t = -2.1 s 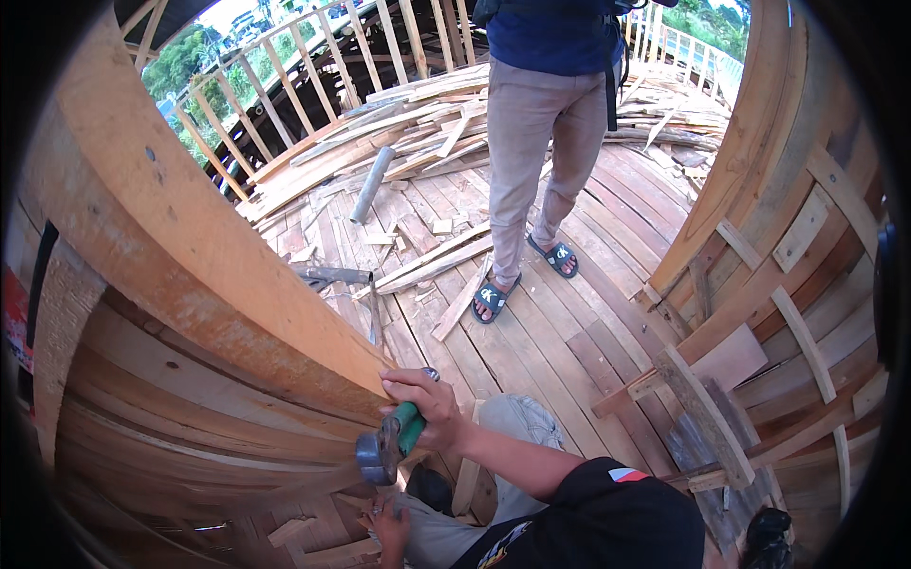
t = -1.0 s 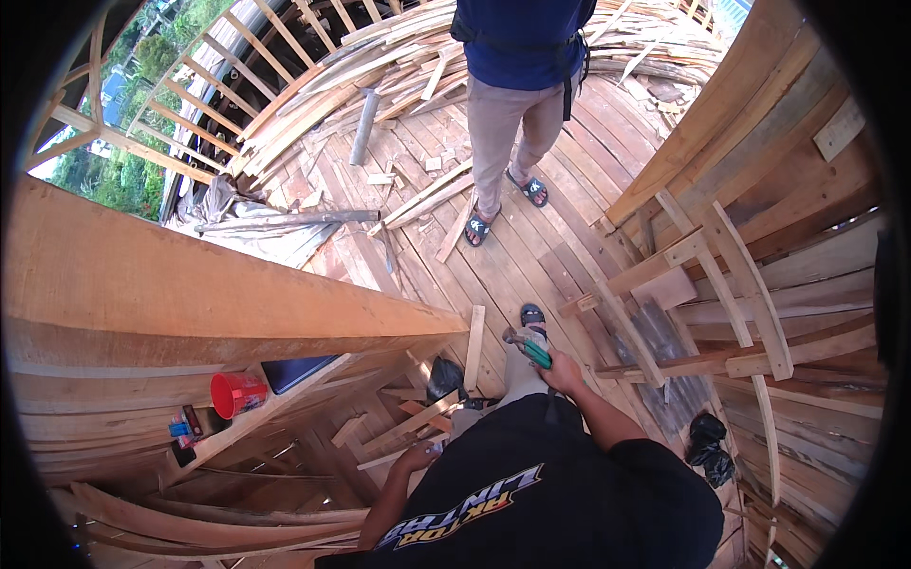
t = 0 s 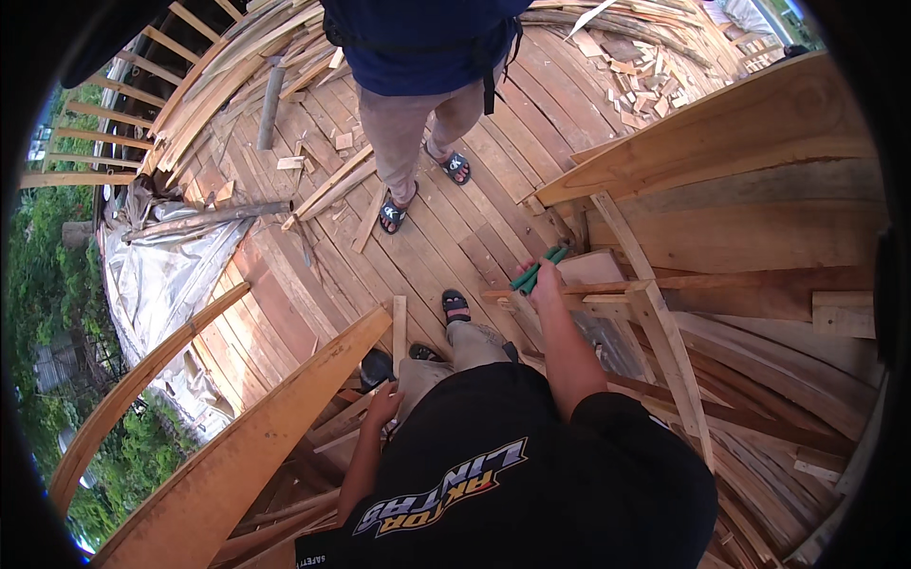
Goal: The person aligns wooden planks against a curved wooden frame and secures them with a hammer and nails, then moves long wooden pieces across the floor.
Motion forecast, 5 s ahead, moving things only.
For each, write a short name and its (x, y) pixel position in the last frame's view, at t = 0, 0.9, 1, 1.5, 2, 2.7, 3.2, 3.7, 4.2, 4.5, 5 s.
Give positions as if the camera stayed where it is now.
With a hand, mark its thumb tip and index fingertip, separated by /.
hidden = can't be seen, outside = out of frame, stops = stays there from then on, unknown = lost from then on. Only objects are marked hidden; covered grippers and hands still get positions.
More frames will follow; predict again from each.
green-handled metal pincers: (538, 270) (637, 211) (630, 213) (623, 219) stops
left hand: (403, 394)/(397, 384) (422, 415)/(416, 410) (424, 414)/(418, 408) (427, 406)/(422, 401) (427, 374)/(423, 370) (416, 290)/(417, 293) (359, 266)/(362, 270) (326, 282)/(330, 286) (266, 249)/(271, 253) (240, 202)/(244, 208) (223, 160)/(227, 166)
right hand: (542, 257)/(534, 260) (651, 229)/(647, 222) (648, 230)/(642, 223) (638, 231)/(627, 235) (579, 235)/(575, 241) (493, 262)/(497, 264) (403, 232)/(409, 230) (368, 190)/(375, 189) (367, 156)/(369, 148) (357, 116)/(364, 110) (374, 158)/(386, 153)

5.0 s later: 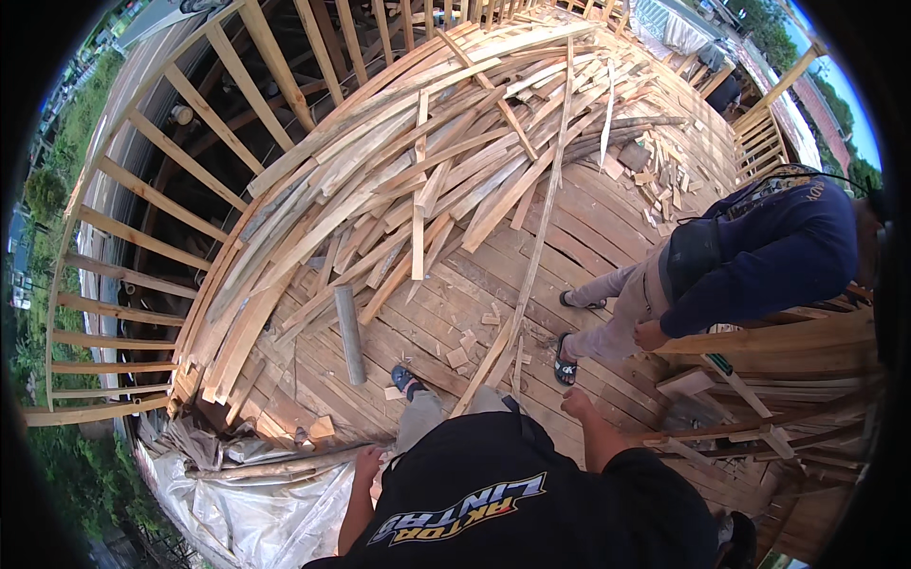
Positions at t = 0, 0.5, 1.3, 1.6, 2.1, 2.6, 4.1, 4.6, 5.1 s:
pale wooden plank: (403, 100) (403, 100) (403, 100) (403, 100) (403, 100) (403, 100) (372, 130) (380, 103) (381, 74)
left hand: (380, 448)/(381, 449) (335, 378)/(334, 376) (426, 281)/(419, 283) (436, 262)/(428, 266) (436, 257)/(429, 261) (395, 248)/(392, 253) (316, 164)/(308, 170) (300, 137)/(297, 139) (300, 92)/(304, 82)
right hand: (563, 406)/(566, 395) (499, 376)/(504, 370) (518, 270)/(518, 271) (540, 304)/(539, 304) (546, 271)/(544, 271) (535, 276)/(536, 276) (432, 267)/(442, 260) (433, 275)/(443, 270) (434, 280)/(443, 278)

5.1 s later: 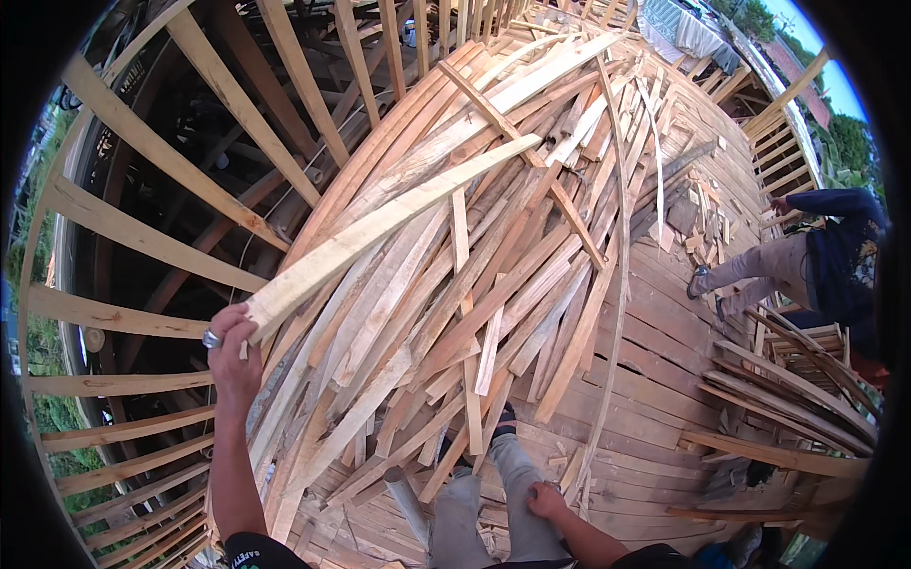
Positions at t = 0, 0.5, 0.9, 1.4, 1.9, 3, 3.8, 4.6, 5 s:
pale wooden plank: (391, 216) (512, 286) (574, 362) (664, 470) (676, 519) (749, 418) (761, 344) outside outside
left hand: (251, 337)/(251, 326) (464, 488)/(474, 483) outside outside outside (809, 456)/(810, 453) unknown
right hand: (527, 500)/(532, 488) (492, 361)/(479, 346) (581, 492)/(578, 456) (652, 552)/(653, 525) (660, 556)/(653, 543) (710, 543)/(706, 534) (703, 514)/(688, 505) outside outside

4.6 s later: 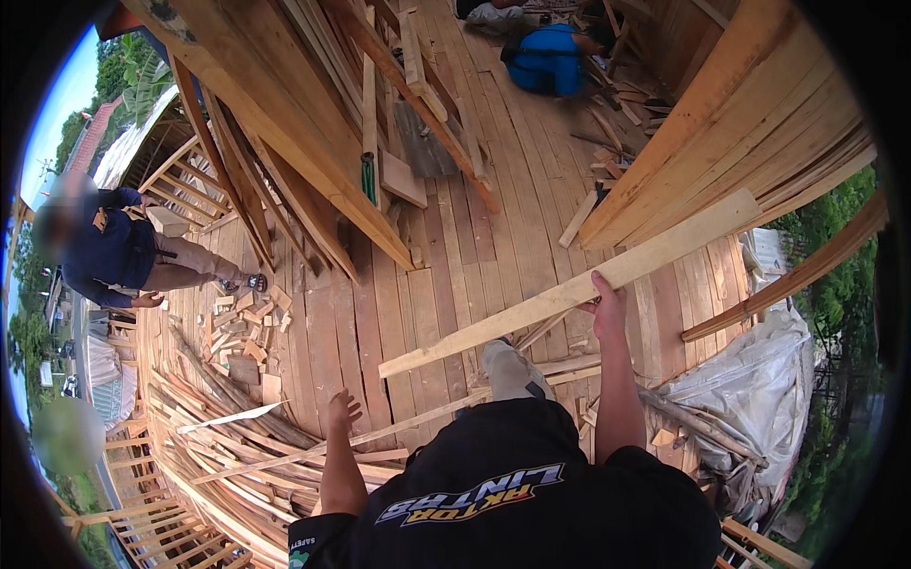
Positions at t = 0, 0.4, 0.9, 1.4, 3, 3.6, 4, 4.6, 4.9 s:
pale wooden plank: (569, 294) (660, 240) (620, 254) (592, 173) (656, 45) (692, 64) (708, 83) (747, 117) (755, 122)
left hand: (344, 389)/(343, 390) (435, 324)/(429, 321) (571, 238)/(570, 187) (596, 154)/(604, 117) (656, 51)/(670, 49) (684, 65)/(698, 68) (701, 83)/(714, 89) (731, 112)/(744, 117) (736, 115)/(749, 122)
right hand: (595, 275)/(592, 273) (611, 230)/(616, 224) (596, 213)/(607, 205) (578, 161)/(588, 150) (647, 122)/(668, 128) (622, 144)/(637, 160) (624, 157)/(636, 174) (622, 160)/(630, 177) (649, 143)/(657, 161)

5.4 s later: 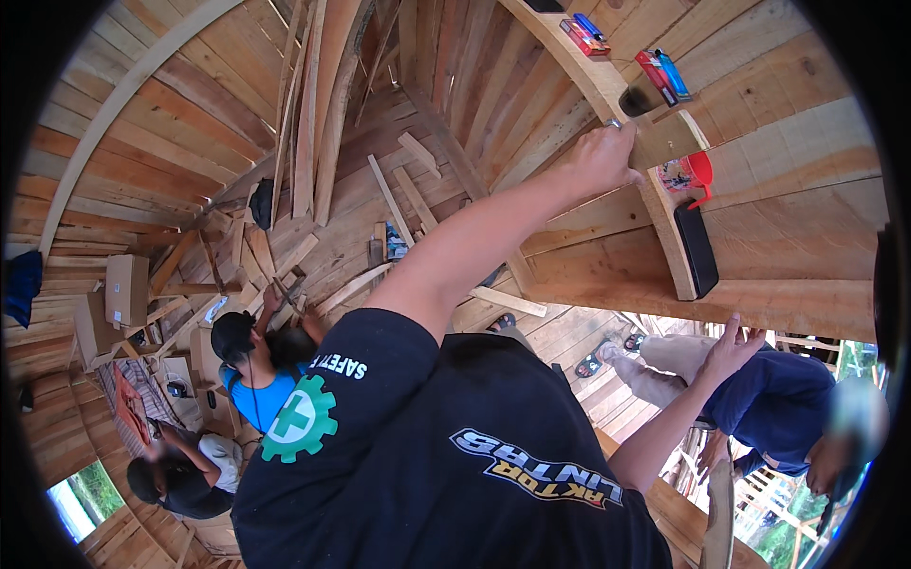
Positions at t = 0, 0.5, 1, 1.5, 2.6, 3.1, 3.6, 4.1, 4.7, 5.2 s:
pale wooden plank: (655, 142) (636, 115) (644, 123) (655, 131) (630, 99) (642, 99) (644, 99) (583, 144) stops
left hand: (641, 183)/(622, 141) (630, 155)/(616, 121) (637, 160)/(630, 123) (641, 166)/(630, 126) (624, 137)/(611, 101) (636, 136)/(619, 102) (632, 137)/(618, 100) (643, 144)/(627, 106) (652, 140)/(635, 103) (636, 144)/(616, 117)
right hand: (738, 314)/(759, 319) (740, 292)/(758, 316) (739, 297)/(756, 320) (741, 295)/(757, 320) (742, 294)/(760, 319) (741, 298)/(762, 322) (741, 297)/(761, 322) (747, 303)/(762, 326) stops

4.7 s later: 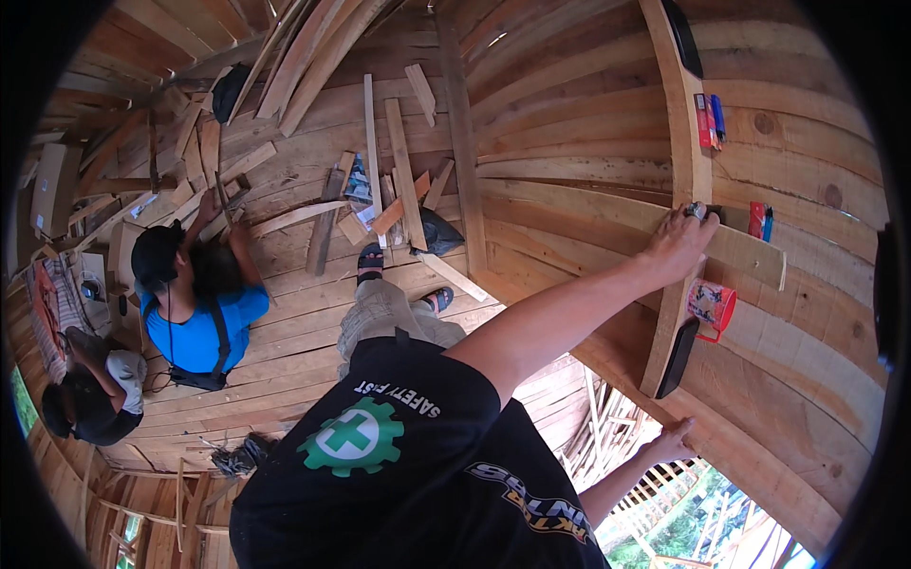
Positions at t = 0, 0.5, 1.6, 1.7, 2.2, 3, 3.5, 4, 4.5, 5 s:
pale wooden plank: (641, 222) (636, 217) (646, 225) (670, 226) (677, 198) (670, 188) (654, 175) (666, 174) (668, 167) (669, 164)
left hand: (700, 256)/(710, 219) (685, 250)/(685, 217) (659, 245)/(665, 218) (657, 242)/(662, 214) (651, 224)/(655, 190) (645, 216)/(651, 185) (639, 193)/(642, 164) (643, 204)/(646, 175) (641, 204)/(645, 171) (647, 202)/(651, 168)
right hand: (694, 416)/(692, 433) (691, 418)/(692, 437) (687, 420)/(685, 437) (685, 421)/(686, 437) (687, 414)/(692, 434) (544, 393)/(551, 400) (437, 371)/(427, 368) (434, 388)/(426, 387) (436, 358)/(437, 348) (433, 355)/(435, 346)

